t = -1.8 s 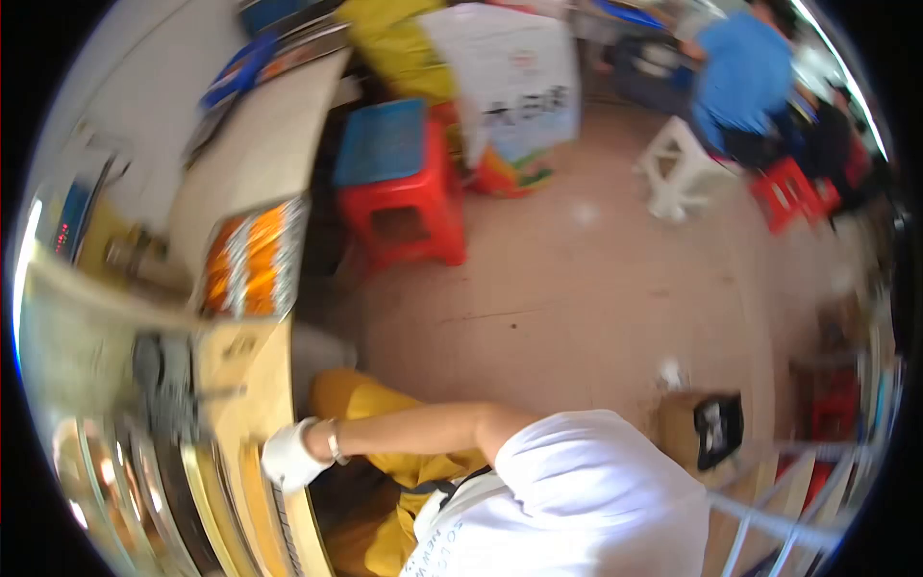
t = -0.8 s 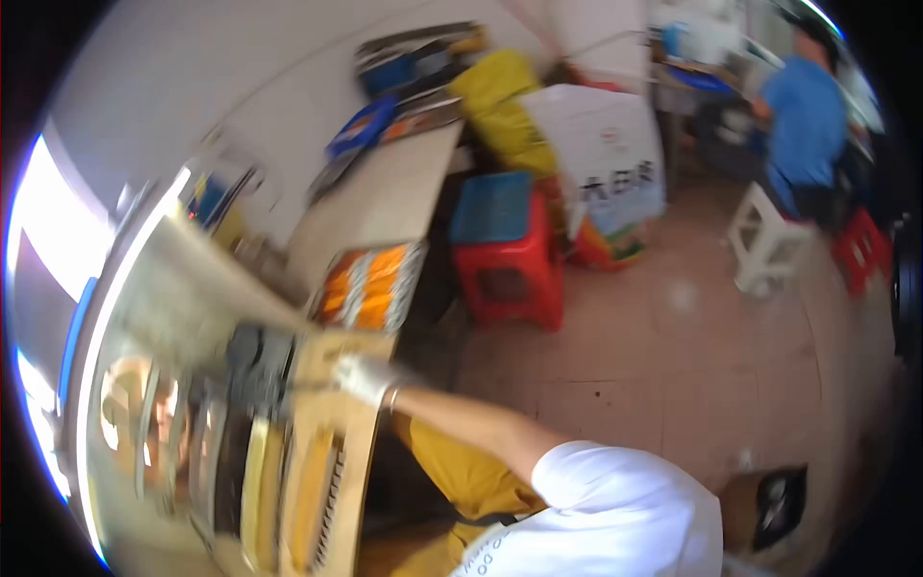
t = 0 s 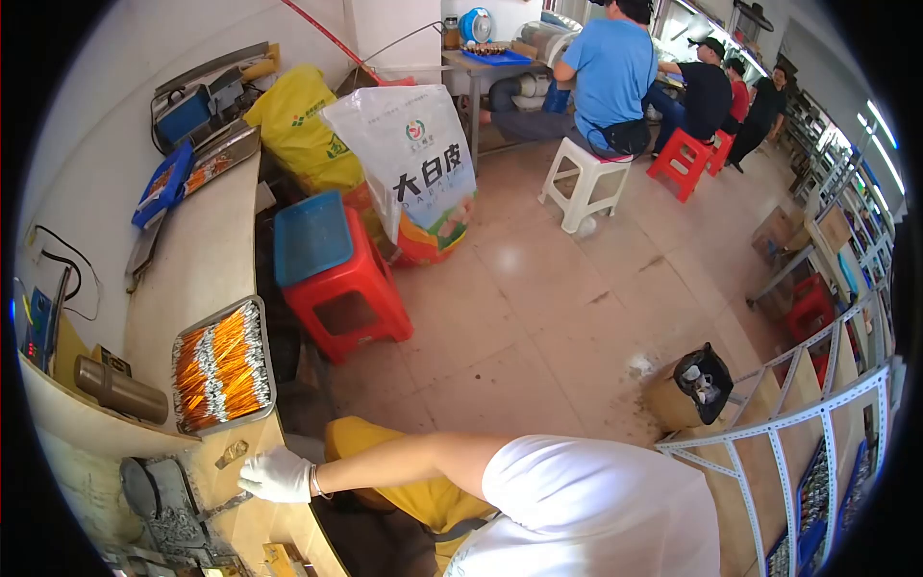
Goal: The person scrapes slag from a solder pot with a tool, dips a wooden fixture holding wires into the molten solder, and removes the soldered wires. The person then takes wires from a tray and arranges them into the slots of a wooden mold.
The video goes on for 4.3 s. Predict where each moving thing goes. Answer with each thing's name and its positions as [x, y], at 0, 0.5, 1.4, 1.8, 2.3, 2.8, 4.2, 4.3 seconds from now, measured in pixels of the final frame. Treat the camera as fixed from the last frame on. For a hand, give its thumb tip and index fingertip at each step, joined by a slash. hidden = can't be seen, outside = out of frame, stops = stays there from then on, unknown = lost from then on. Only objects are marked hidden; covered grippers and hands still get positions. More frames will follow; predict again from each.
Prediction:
metal slag scraper: [224, 506] [224, 506] [206, 510] [187, 484] hidden hidden [152, 567] [148, 562]
left hand: [370, 526]/[366, 524] [375, 525]/[369, 525] outside outside stops
right hand: [255, 487]/[254, 482] [257, 489]/[251, 481] [218, 501]/[218, 494] [195, 486]/[194, 473] unknown

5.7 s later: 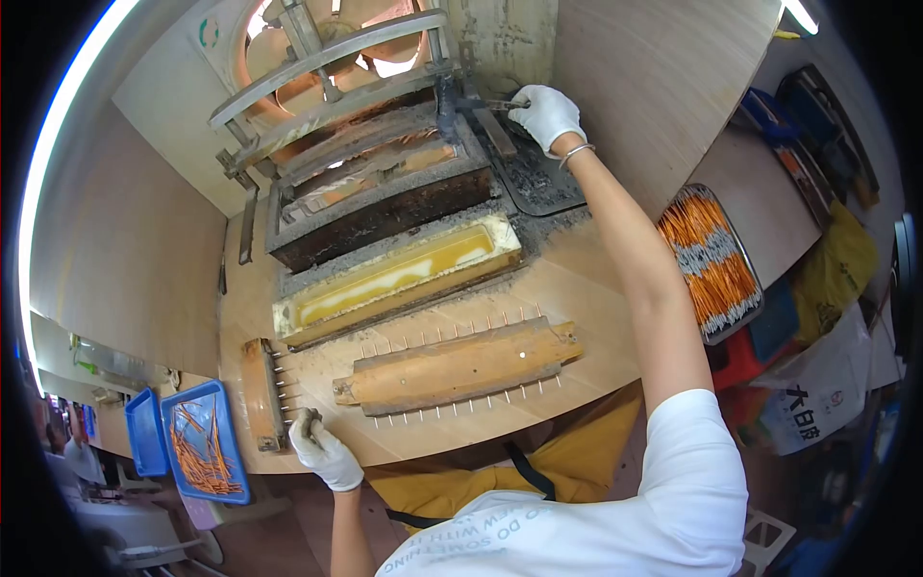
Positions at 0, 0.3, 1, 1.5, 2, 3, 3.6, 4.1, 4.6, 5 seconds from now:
long wooden wire fixture: [457, 368] [457, 368] [457, 368] [456, 362] [474, 379] [490, 436] [405, 457] [394, 445] [377, 410] [391, 455]
metal slag scraper: [487, 104] [491, 90] [592, 237] [602, 250] stops
left hand: [312, 425]/[305, 414] [313, 423]/[307, 413] [316, 419]/[309, 408] [331, 384]/[325, 373] [352, 383]/[342, 373] [366, 407]/[356, 390] [386, 552]/[406, 534] [385, 532]/[391, 515] [385, 501]/[368, 480] [384, 527]/[383, 514]
right hand: [513, 115]/[519, 106] [519, 101]/[524, 93] [604, 264]/[608, 246] [558, 329]/[571, 337] [588, 362]/[589, 369] [563, 507]/[549, 502] [412, 552]/[398, 547] [410, 563]/[398, 564] [499, 532]/[493, 537] [422, 573]/[413, 493]

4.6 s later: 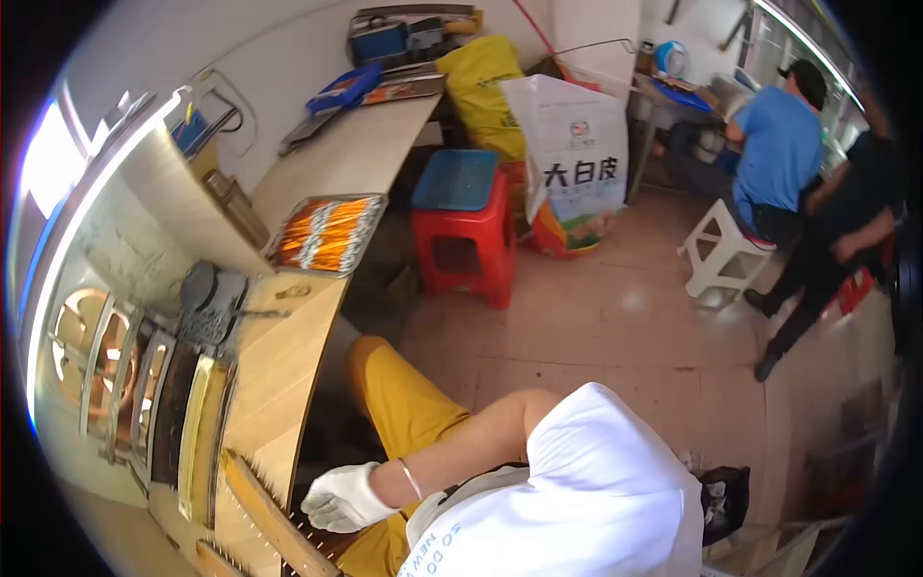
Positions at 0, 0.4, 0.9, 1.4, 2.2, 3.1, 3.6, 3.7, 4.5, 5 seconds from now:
long wooden wire fixture: [277, 522] [282, 535] [268, 515] [255, 493] hidden [285, 548] [272, 548] [272, 546] [266, 519] [264, 480]
left hand: [346, 575]/[331, 573] outside/[325, 576] unknown
right hand: [301, 502]/[304, 509] [224, 533]/[204, 495] unknown

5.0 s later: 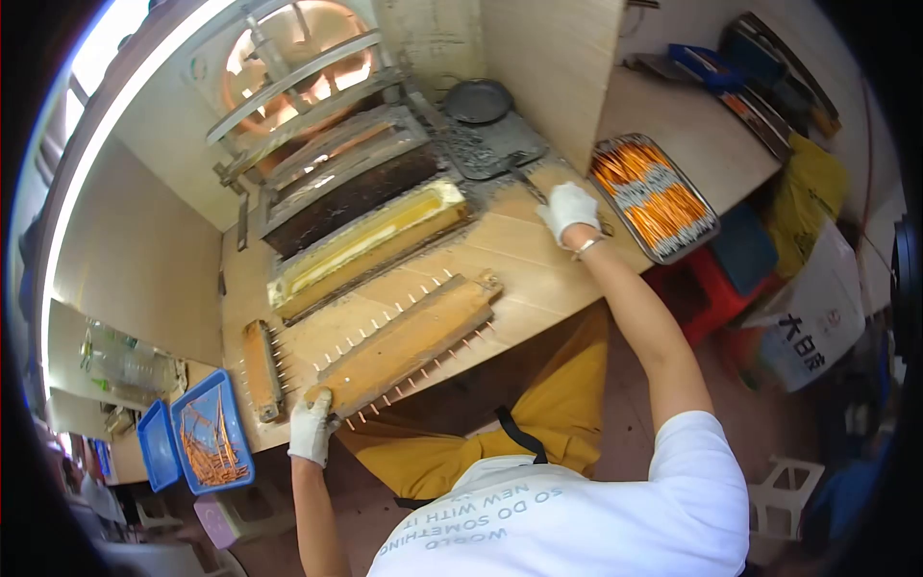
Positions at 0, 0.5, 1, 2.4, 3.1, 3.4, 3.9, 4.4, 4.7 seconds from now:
metal slag scraper: [534, 190] [535, 130] [283, 173] [415, 110] [439, 92] [437, 105] [430, 96] [544, 164] [535, 196]
left hand: [324, 389]/[326, 387] [313, 381]/[311, 373] stops
right hand: [542, 206]/[557, 202] [544, 145]/[555, 141] [296, 158]/[299, 150] [437, 97]/[437, 90] [463, 92]/[468, 84] [461, 107]/[466, 100] [449, 100]/[456, 93] [546, 176]/[552, 177] [495, 229]/[509, 232]

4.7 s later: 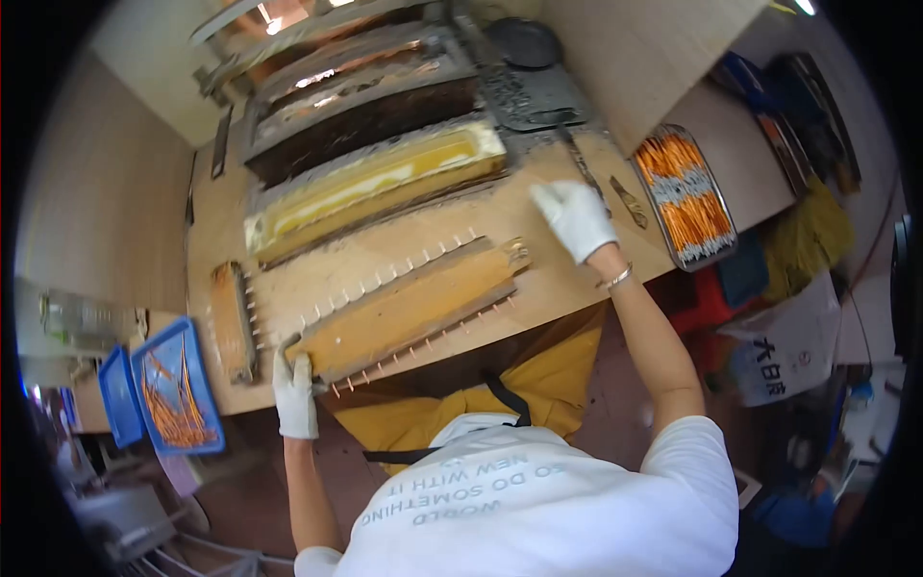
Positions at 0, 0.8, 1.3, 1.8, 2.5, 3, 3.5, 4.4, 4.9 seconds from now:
long wooden wire fixture: [405, 310] [393, 320] [316, 159] [342, 164] [345, 165] [318, 60] [321, 66] [330, 64] [332, 64]
left hand: [301, 351]/[296, 336] [274, 343]/[278, 333] [208, 221]/[205, 200] [249, 222]/[233, 191] [251, 225]/[236, 193] [211, 126]/[198, 103] [229, 121]/[219, 102] stops
right hand: [538, 197]/[549, 202] [535, 260]/[528, 265] [483, 97]/[479, 94] [472, 117]/[468, 104] [472, 120]/[470, 105] [467, 10]/[466, 2] [451, 17]/[448, 14] [456, 22]/[455, 16] [458, 22]/[458, 16]

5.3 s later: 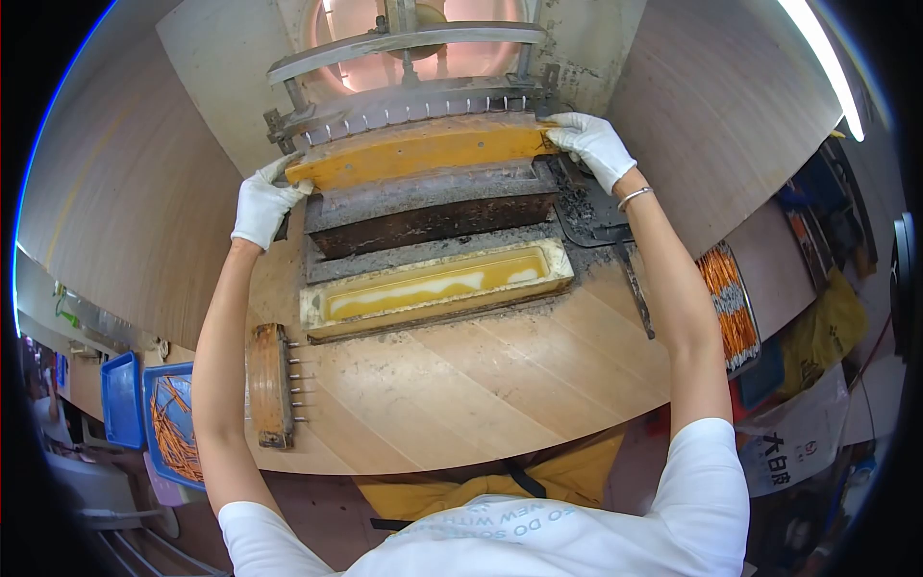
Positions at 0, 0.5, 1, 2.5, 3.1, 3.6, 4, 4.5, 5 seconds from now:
long wooden wire fixture: [421, 151] [422, 152] [422, 150] [467, 226] [616, 427] [568, 485] [500, 477] [458, 407] [450, 408]
metal slag scraper: [635, 286] [635, 286] [635, 286] [635, 286] [635, 286] [635, 286] [635, 286] [629, 270] [605, 156]
left hand: [308, 183]/[297, 157] [311, 184]/[299, 158] [309, 182]/[297, 157] [252, 212]/[254, 182] [553, 342]/[535, 319] [463, 524]/[452, 502] [411, 529]/[428, 523] [352, 464]/[357, 451] [347, 450]/[352, 441]
right hand: [549, 134]/[547, 125] [549, 134]/[547, 125] [549, 131]/[547, 121] [641, 274]/[636, 253] [681, 478]/[668, 474] [550, 570]/[539, 561] outside [630, 300]/[644, 299] [622, 184]/[626, 176]

